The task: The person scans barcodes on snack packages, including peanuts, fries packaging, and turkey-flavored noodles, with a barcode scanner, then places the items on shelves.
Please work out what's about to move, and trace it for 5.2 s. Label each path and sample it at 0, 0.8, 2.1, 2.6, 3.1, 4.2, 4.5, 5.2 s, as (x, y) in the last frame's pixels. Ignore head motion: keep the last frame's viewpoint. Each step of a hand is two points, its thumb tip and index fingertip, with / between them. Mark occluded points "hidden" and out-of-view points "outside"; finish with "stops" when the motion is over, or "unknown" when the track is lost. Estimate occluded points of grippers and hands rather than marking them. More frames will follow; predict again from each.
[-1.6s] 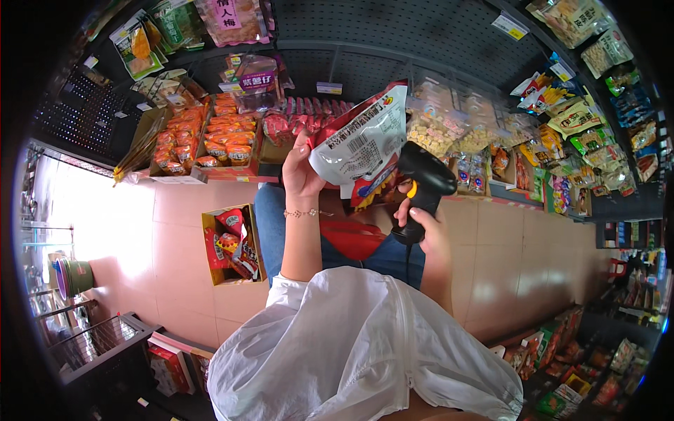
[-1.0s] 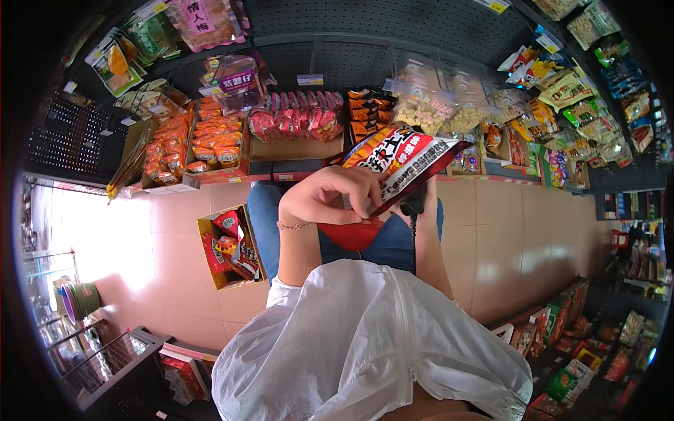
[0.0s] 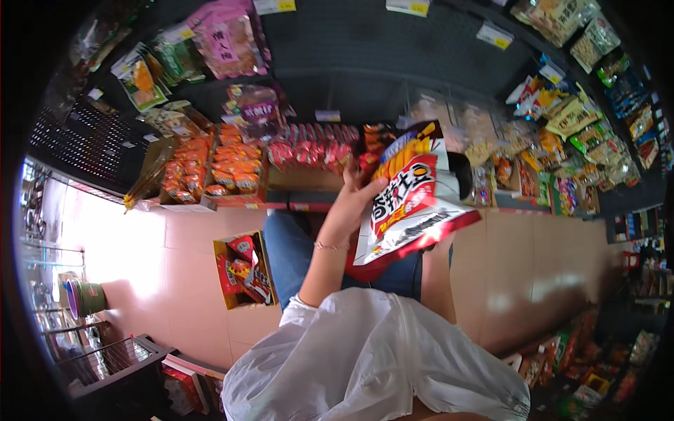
black barcode scanner: (460, 177) (434, 224) stops
red and white fries snack bag: (409, 195) (323, 136) (285, 65) (295, 61) (294, 63) (293, 62) (296, 62) (285, 64)
left hand: (378, 177)/(353, 157) (304, 134)/(300, 130) (270, 76)/(267, 66) (275, 64)/(273, 57) (279, 65)/(275, 58) (273, 71)/(273, 65) (273, 71)/(274, 65) (269, 75)/(264, 65)
right hand: (452, 217)/(436, 201) (435, 227)/(430, 217) (433, 226)/(430, 222) stops

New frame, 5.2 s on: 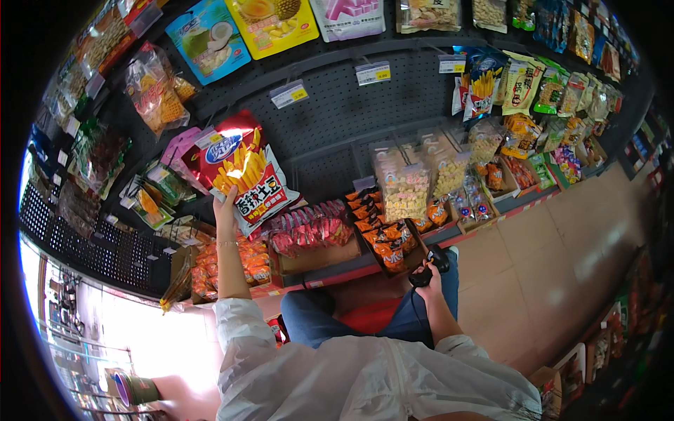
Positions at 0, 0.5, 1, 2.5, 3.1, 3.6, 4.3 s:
red and white fries snack bag: (244, 174) (247, 171) (251, 171) (299, 175) (321, 166) (416, 135) (439, 113)
left hand: (235, 187)/(230, 178) (238, 185)/(236, 177) (236, 187)/(235, 181) (282, 179)/(282, 173) (309, 167)/(308, 162) (412, 133)/(407, 127) (429, 112)/(425, 109)

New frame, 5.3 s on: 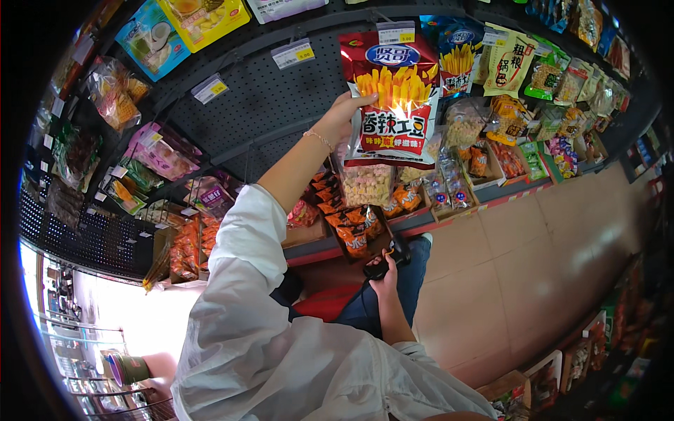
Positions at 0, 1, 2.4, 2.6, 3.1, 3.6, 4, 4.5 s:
black barcode scanner: (389, 258) hidden (410, 268) stops
red and white fries snack bag: (393, 97) (393, 98) (412, 89) (419, 94) stops
left hand: (376, 95)/(377, 92) (379, 97)/(378, 94) (387, 95)/(384, 86) (396, 96)/(392, 87) stops

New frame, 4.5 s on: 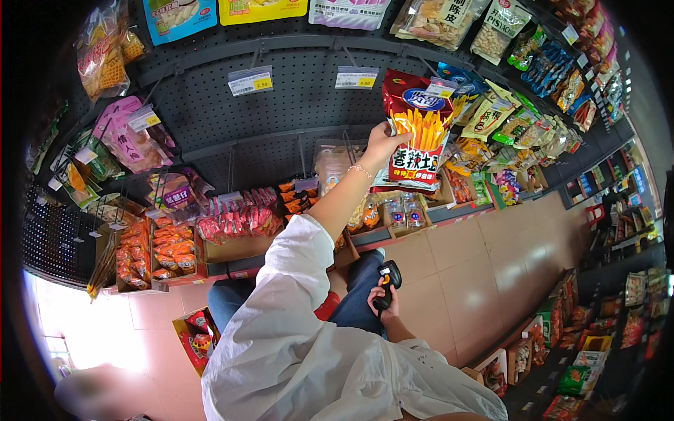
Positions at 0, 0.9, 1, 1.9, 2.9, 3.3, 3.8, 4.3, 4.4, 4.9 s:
red and white fries snack bag: (417, 132) (418, 133) (416, 132) (420, 132) (387, 93) stops
left hand: (411, 135)/(405, 127) (408, 133)/(404, 126) (406, 132)/(401, 125) (413, 135)/(406, 124) (381, 158)/(374, 153) (246, 255)/(248, 254) (235, 369)/(234, 373) (213, 347)/(203, 350) (215, 346)/(207, 348) (209, 344)/(211, 345)
right hand: (394, 286)/(384, 280) (393, 286)/(383, 281) (393, 286)/(383, 281) (393, 285)/(383, 280) (394, 282)/(384, 277) (393, 281)/(384, 275) (385, 277)/(375, 271) stops

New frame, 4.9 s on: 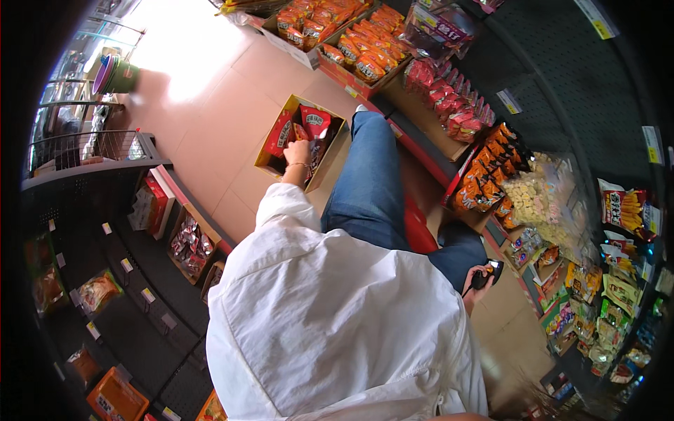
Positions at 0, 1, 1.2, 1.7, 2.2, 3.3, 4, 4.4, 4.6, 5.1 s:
black barcode scanner: (488, 274) (484, 261) (484, 266) (485, 266) (486, 269) (510, 268) (468, 260) (465, 251) (460, 247) (461, 246)
red and white fries snack bag: (307, 153) (516, 143) (523, 172) (485, 205) (448, 171) (440, 143) (479, 224) (462, 219) (455, 218) (456, 216)
left hand: (305, 147)/(303, 148) (450, 122)/(484, 127) (474, 143)/(504, 149) (475, 135)/(484, 146) (498, 170)/(514, 186) (489, 199)/(488, 205) (442, 188)/(451, 192) (428, 191)/(435, 193) (423, 191)/(428, 194) (422, 186)/(426, 190)
right hand: (495, 276)/(491, 265) (485, 261)/(481, 255) (485, 265)/(481, 258) (486, 266)/(482, 260) (487, 268)/(484, 259) (494, 280)/(497, 253) (490, 261)/(486, 243) (480, 248)/(476, 238) (477, 244)/(472, 237) (476, 242)/(472, 235)

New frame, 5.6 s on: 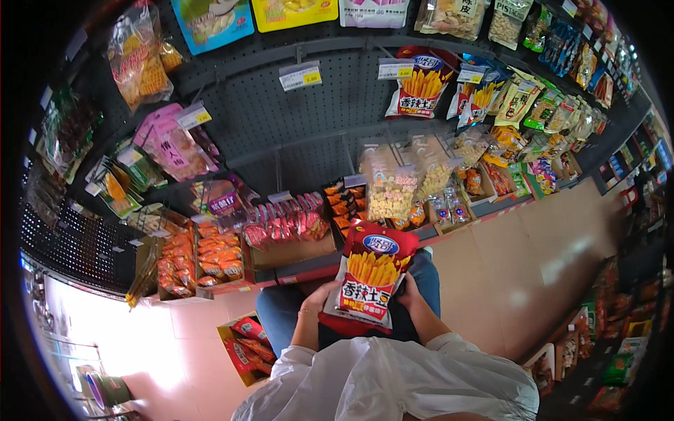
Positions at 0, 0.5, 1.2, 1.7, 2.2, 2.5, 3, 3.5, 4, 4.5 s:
black barcode scanner: (410, 276) (424, 266) stops
red and white fries snack bag: (371, 274) (378, 197) (439, 129) (438, 120) (428, 104) (429, 99) stops
yellow cardboard box of snacks: (249, 348) (249, 348) (249, 348) (249, 348) (249, 348) (249, 348) (249, 348) (249, 348) (244, 350) (234, 354)
left hand: (341, 282)/(349, 284) (358, 221)/(358, 206) (426, 144)/(421, 134) (428, 134)/(424, 125) (423, 114)/(417, 109) (409, 135)/(404, 132) (335, 207)/(334, 210) (257, 329)/(262, 333) (293, 358)/(296, 362) (276, 348)/(275, 352)
right hand: (400, 269)/(388, 269) (424, 264)/(417, 259) (426, 264)/(419, 256) (426, 263)/(418, 257) (427, 264)/(419, 257) (428, 265)/(421, 257) (430, 263)/(422, 256) (428, 259)/(419, 254) (426, 253)/(417, 253) (423, 258)/(417, 260)

